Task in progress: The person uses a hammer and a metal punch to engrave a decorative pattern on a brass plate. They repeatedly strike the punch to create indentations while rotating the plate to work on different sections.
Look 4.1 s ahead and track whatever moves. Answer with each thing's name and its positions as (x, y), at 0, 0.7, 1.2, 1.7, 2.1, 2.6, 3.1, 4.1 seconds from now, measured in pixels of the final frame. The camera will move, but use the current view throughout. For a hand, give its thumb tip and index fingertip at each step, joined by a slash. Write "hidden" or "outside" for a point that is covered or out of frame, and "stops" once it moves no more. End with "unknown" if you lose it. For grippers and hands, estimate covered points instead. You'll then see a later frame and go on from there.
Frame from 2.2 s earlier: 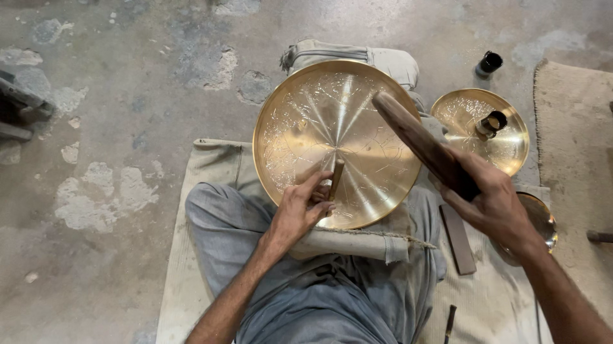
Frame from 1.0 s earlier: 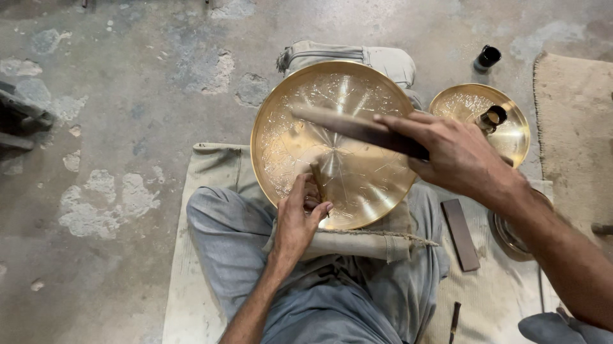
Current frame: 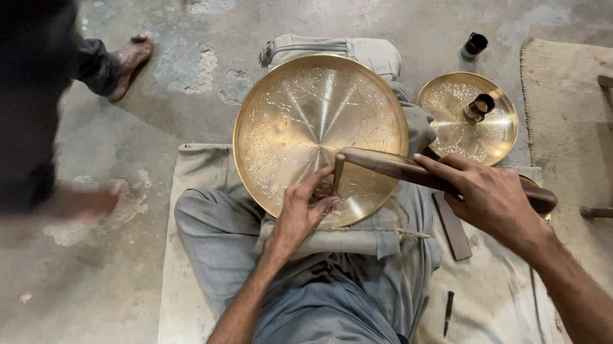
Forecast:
long wooden mallet stick: (445, 178) (428, 156) (424, 142) (411, 138) (420, 152) (443, 207) (441, 186) (433, 151)
metal engraving punch: (336, 178) (336, 179) (329, 181) (313, 189) (348, 182) (359, 200) (353, 188) (328, 182)
left hand: (340, 201)/(335, 168) (339, 201)/(337, 169) (336, 199)/(324, 167) (331, 203)/(308, 177) (344, 200)/(349, 171) (344, 211)/(367, 189) (340, 211)/(350, 180) (338, 204)/(324, 172)
right hand: (445, 195)/(418, 157) (438, 192)/(428, 138) (422, 166)/(408, 121) (412, 144)/(377, 119) (424, 170)/(402, 126) (443, 221)/(445, 190) (443, 205)/(444, 165) (425, 157)/(386, 135)

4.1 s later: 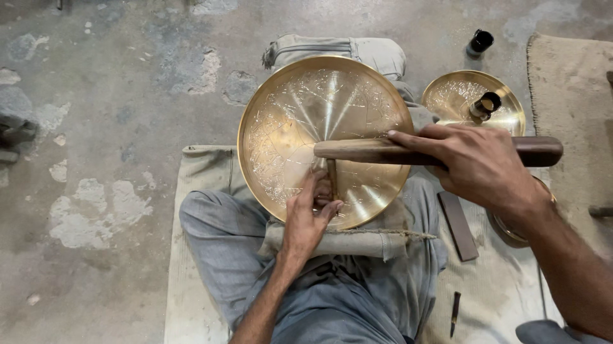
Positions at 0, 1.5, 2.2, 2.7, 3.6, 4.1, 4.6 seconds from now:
long wooden mallet stick: (439, 151) (459, 214) (449, 211) (452, 179) (445, 158) (457, 180) (447, 180)
metal engraving punch: (332, 183) (361, 202) (358, 188) (352, 183) (335, 181) (339, 182) (344, 185)
left hand: (342, 204)/(329, 173) (350, 215)/(371, 191) (350, 208)/(361, 177) (346, 204)/(350, 175) (346, 201)/(332, 171) (339, 207)/(339, 174) (337, 206)/(346, 176)
right hand: (430, 157)/(391, 135) (446, 237)/(473, 202) (450, 231)/(456, 192) (454, 195)/(431, 163) (443, 172)/(403, 143) (460, 203)/(433, 154) (441, 205)/(449, 159)

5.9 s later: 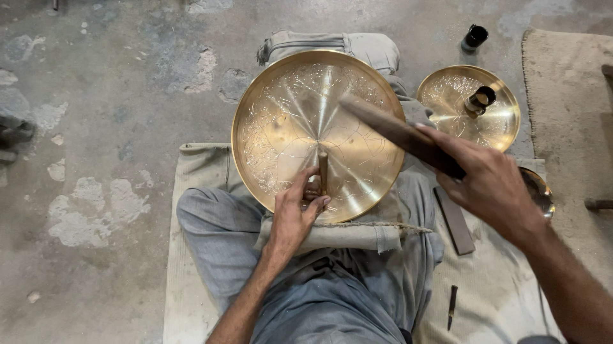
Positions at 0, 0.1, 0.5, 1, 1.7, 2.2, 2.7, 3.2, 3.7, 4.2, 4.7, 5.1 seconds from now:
long wooden mallet stick: (429, 152) (441, 148) (400, 133) (389, 169) (350, 283) (445, 263) (406, 254) (422, 213) (424, 182) (422, 181) (419, 161) (412, 177)
metal engraving punch: (324, 177) (320, 178) (310, 180) (270, 182) (243, 179) (219, 161) (243, 172) (235, 160) (299, 157) (318, 161) (326, 162) (331, 165)
left hand: (330, 197)/(319, 166) (329, 199)/(317, 166) (325, 198)/(303, 172) (288, 190)/(269, 175) (253, 174)/(252, 186) (227, 169)/(229, 158) (255, 168)/(245, 171) (240, 165)/(244, 155) (311, 177)/(294, 142) (319, 181)/(321, 148) (320, 181)/(328, 150) (322, 183)/(335, 153)
right hand: (438, 175)/(427, 131) (427, 160)/(401, 132) (401, 137)/(376, 118) (405, 191)/(395, 158) (376, 295)/(361, 268) (397, 262)/(415, 259) (381, 268)/(385, 252) (400, 249)/(405, 232) (411, 225)/(420, 195) (404, 214)/(414, 188) (418, 188)/(429, 143) (423, 200)/(421, 159)

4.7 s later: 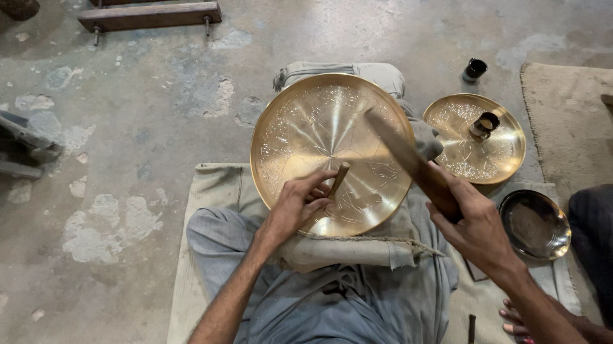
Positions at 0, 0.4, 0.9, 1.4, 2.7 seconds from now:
long wooden mallet stick: (429, 182) (423, 198) (436, 211) (434, 215) (330, 311)
metal engraving punch: (336, 183) (341, 186) (347, 193) (350, 199) (231, 218)
left hand: (330, 202)/(338, 172) (332, 204)/(345, 174) (335, 209)/(352, 184) (334, 210)/(354, 190) (236, 215)/(232, 207)
right hand: (429, 209)/(438, 163) (435, 223)/(431, 180) (428, 237)/(443, 191) (428, 252)/(442, 202) (534, 193)/(560, 157)

